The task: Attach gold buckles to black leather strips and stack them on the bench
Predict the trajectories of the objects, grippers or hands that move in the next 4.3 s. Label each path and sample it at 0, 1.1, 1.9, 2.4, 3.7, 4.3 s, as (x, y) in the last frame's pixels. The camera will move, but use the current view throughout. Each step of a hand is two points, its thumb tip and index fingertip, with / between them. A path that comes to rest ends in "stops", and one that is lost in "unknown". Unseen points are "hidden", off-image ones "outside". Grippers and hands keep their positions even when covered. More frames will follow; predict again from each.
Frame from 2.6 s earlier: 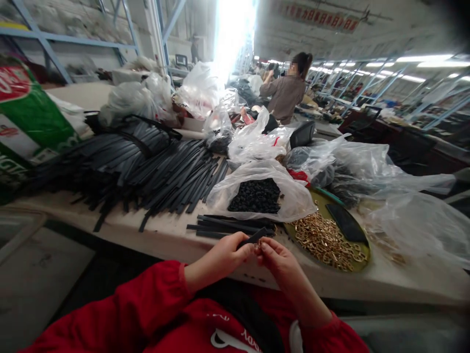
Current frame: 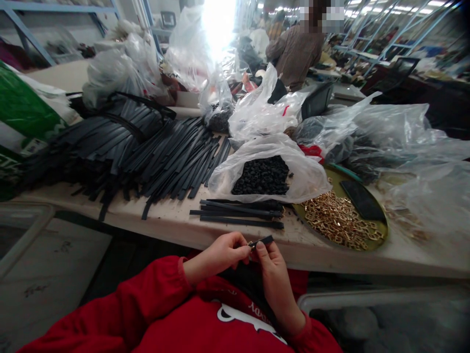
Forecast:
black leather strip: (258, 243) (254, 242) (239, 207) (241, 230) (245, 243) (251, 244)
small black keeper loop: hidden hidden hidden (249, 229) (247, 243) (255, 243)
left hand: (252, 250)/(247, 252) (250, 244)/(242, 246) (238, 211)/(237, 219) (240, 234)/(243, 241) (243, 248)/(245, 255) (243, 249)/(247, 236)
right hand: (258, 245)/(254, 246) (250, 246)/(251, 247) (263, 183)/(260, 181) (250, 227)/(247, 222) (252, 235)/(242, 237) (256, 242)/(248, 248)

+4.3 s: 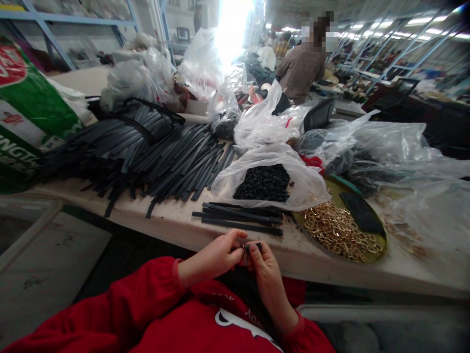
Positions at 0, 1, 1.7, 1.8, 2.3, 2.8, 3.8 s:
black leather strip: (251, 247) (245, 256) (246, 278) (246, 279) (245, 291) (259, 216) hidden
bundle of buckled black strips: (240, 218) (240, 218) (240, 218) (240, 218) (240, 218) (250, 218) (249, 227)
small black keeper loop: (256, 246) (248, 256) (246, 278) (246, 279) (247, 292) hidden hidden
left hand: (244, 251)/(248, 239) (245, 261)/(253, 251) (245, 276)/(248, 278) (244, 280)/(239, 295) (243, 293)/(236, 306) (247, 224)/(254, 209) (254, 231)/(254, 230)
right hand: (257, 246)/(249, 251) (252, 250)/(256, 249) (251, 273)/(250, 278) (254, 271)/(250, 276) (252, 286)/(243, 277) (276, 221)/(278, 215) (275, 226)/(266, 225)

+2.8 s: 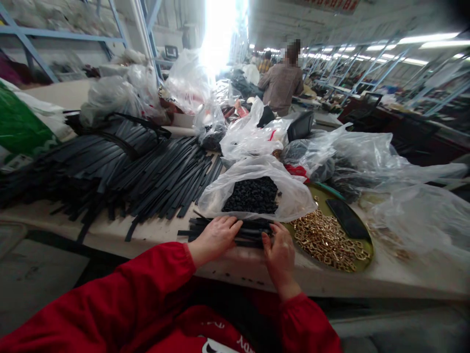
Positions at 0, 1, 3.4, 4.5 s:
bundle of buckled black strips: (239, 233) (241, 245) hidden hidden
black leather strip: hidden hidden (188, 188) (209, 247)
left hand: (236, 241)/(243, 225) (244, 248)/(244, 247) (185, 184)/(184, 188) (216, 258)/(216, 270)
right hand: (265, 236)/(267, 229) (263, 242)/(256, 241) unknown

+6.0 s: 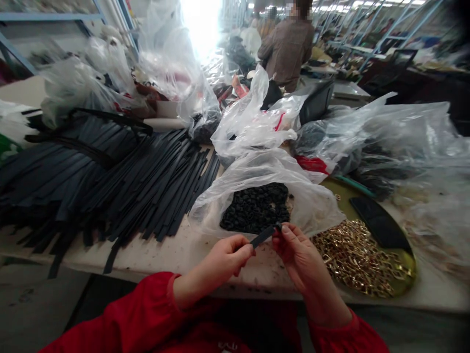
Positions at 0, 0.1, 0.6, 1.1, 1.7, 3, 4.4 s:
black leather strip: (258, 239) (259, 244) (249, 273) (253, 292) (257, 301) (270, 280) (258, 288)
small black keeper loop: (278, 227) (278, 234) (266, 263) (258, 288) (258, 300) hidden hidden
gold buckle: hidden hidden hidden hidden hidden (298, 255) (251, 289)
left hand: (252, 248)/(253, 256) (252, 253)/(253, 262) (239, 289)/(242, 297) (250, 298)/(252, 314) (254, 310)/(251, 328) (268, 286)/(267, 290) (252, 300)/(251, 309)
right hand: (282, 229)/(281, 227) (280, 237)/(281, 236) (270, 265)/(273, 267) (263, 287)/(266, 293) (264, 302)/(265, 292) (308, 257)/(302, 255) (262, 290)/(258, 292)

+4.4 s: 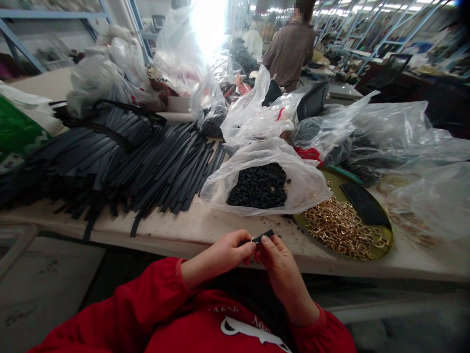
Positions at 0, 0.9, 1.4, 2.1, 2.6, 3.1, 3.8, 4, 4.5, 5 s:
black leather strip: (260, 238) (257, 239) (249, 222) (245, 214) (246, 230) (251, 234) (243, 245) (243, 247) (246, 253) (250, 264)
small black keeper loop: hidden hidden hidden (255, 212) (252, 227) (260, 229) (250, 251) (250, 252) (248, 255) (250, 265)
left hand: (255, 245)/(254, 253) (254, 244)/(251, 243) (248, 225)/(249, 231) (242, 218)/(243, 224) (247, 233)/(246, 240) (249, 241)/(254, 234) (248, 248)/(244, 244) (249, 251)/(247, 246) (246, 258)/(250, 254) (251, 266)/(253, 266)
right hand: (263, 239)/(259, 243) (256, 242)/(256, 246) (271, 193)/(270, 193) (259, 212)/(258, 212) (257, 224)/(256, 227) (261, 229)/(261, 226) (252, 252)/(252, 252) (253, 250)/(257, 254) (252, 249)/(255, 254) (254, 257)/(254, 262)

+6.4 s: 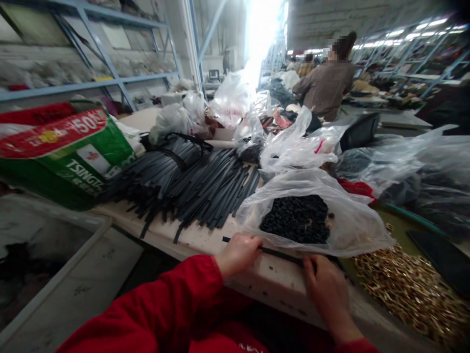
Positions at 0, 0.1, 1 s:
black leather strip: (276, 253) (273, 255) (266, 254)
left hand: (262, 253)/(260, 252) (253, 240)/(250, 243) (265, 259)/(267, 253)
right hand: (305, 260)/(306, 264) (305, 257)/(307, 259) (279, 264)/(275, 264)

